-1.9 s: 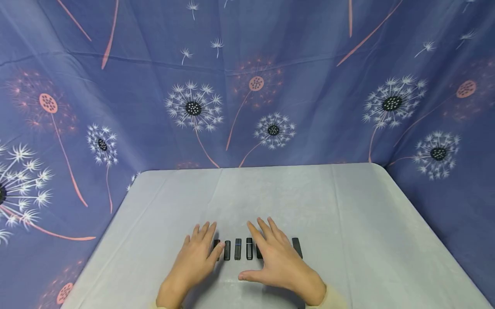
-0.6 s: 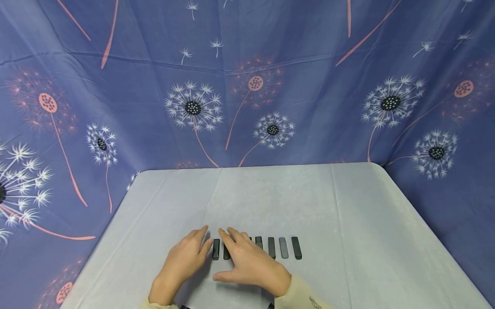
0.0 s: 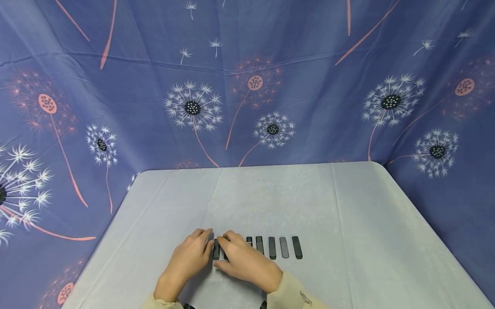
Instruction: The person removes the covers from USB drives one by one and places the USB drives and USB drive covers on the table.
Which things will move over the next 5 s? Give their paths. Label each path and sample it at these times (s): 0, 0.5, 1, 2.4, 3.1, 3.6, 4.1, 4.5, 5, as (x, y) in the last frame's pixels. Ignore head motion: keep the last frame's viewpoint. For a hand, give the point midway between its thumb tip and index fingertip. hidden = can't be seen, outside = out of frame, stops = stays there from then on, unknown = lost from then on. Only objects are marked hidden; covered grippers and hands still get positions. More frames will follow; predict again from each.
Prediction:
black USB drive: (216, 252) (216, 252) (215, 253) (219, 257) (229, 237) (242, 236) (246, 233) stops
small black USB cap: (216, 242) (217, 241) hidden hidden (222, 232) (234, 231) (235, 227) stops
left hand: (216, 240) (219, 243) (218, 247) (221, 250) (229, 235) (239, 234) (241, 230) stops
right hand: (218, 254) (217, 258) (218, 262) (220, 255) (226, 246) (237, 245) (238, 240) stops

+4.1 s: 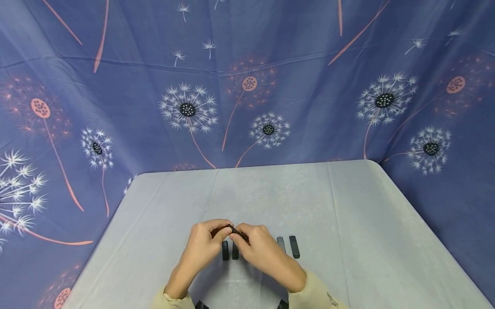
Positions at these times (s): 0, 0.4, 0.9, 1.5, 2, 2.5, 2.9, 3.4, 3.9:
right hand: (235, 241) (237, 237) (236, 238) (232, 238) (232, 230) (234, 232) (234, 232) stops

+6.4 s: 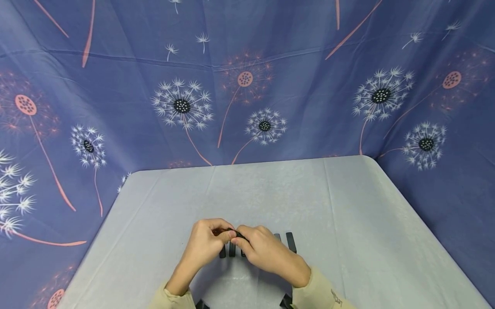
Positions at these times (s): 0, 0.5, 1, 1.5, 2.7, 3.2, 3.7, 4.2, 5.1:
black USB drive: (240, 234) (242, 233) (245, 223) (249, 224) (283, 214) (290, 202) (295, 197) (300, 195) (300, 200)
small black USB cap: (231, 229) (228, 224) (225, 219) (234, 220) (266, 219) (276, 202) (281, 196) (288, 192) (290, 196)
left hand: (240, 236) (227, 222) (232, 222) (241, 222) (271, 220) (281, 204) (286, 197) (293, 193) (295, 196)
right hand: (239, 246) (242, 237) (249, 229) (254, 230) (289, 217) (295, 201) (303, 196) (308, 194) (308, 198)

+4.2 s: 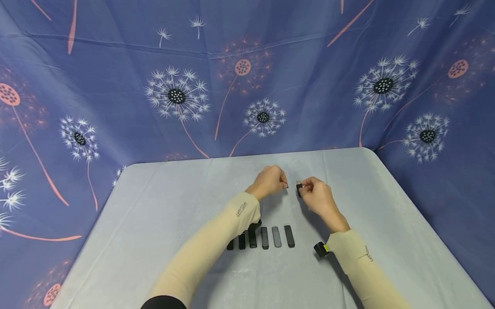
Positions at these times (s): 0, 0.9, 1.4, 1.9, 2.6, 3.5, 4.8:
left hand: (292, 187) (294, 190) (295, 192) (297, 193) (298, 190) (299, 189) (300, 201)
right hand: (307, 188) (307, 192) (306, 195) (308, 195) (308, 196) (308, 197) (311, 200)

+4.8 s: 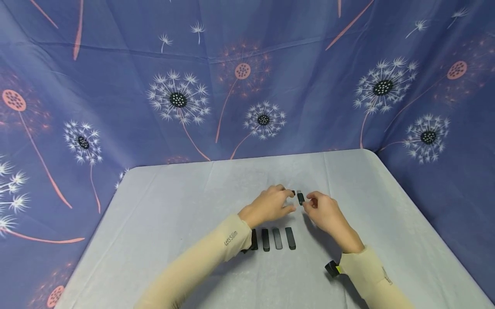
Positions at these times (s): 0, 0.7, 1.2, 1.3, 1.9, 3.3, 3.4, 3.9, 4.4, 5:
left hand: (301, 203) (271, 209) (246, 210) (244, 210) (235, 214) (220, 235) (221, 235) (223, 235) (222, 236) (222, 230)
right hand: (311, 201) (303, 211) (299, 211) (298, 212) (268, 222) (230, 243) (228, 245) (224, 249) (223, 251) (223, 241)

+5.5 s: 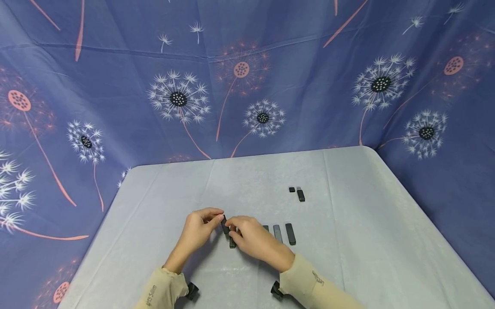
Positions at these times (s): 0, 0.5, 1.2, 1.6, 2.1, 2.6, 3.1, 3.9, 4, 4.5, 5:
black USB drive: (226, 229) (235, 223) (240, 218) (246, 215) (247, 216) (248, 216) (249, 216) (253, 217) (252, 217) stops
small black USB cap: (224, 219) (232, 216) (237, 211) (243, 210) hidden hidden hidden hidden hidden (244, 211) (235, 211)
left hand: (227, 217) (236, 216) (242, 212) (249, 211) (252, 211) (253, 211) (254, 211) (255, 213) (254, 214) (252, 212) (250, 210)
right hand: (230, 230) (239, 225) (244, 221) stops

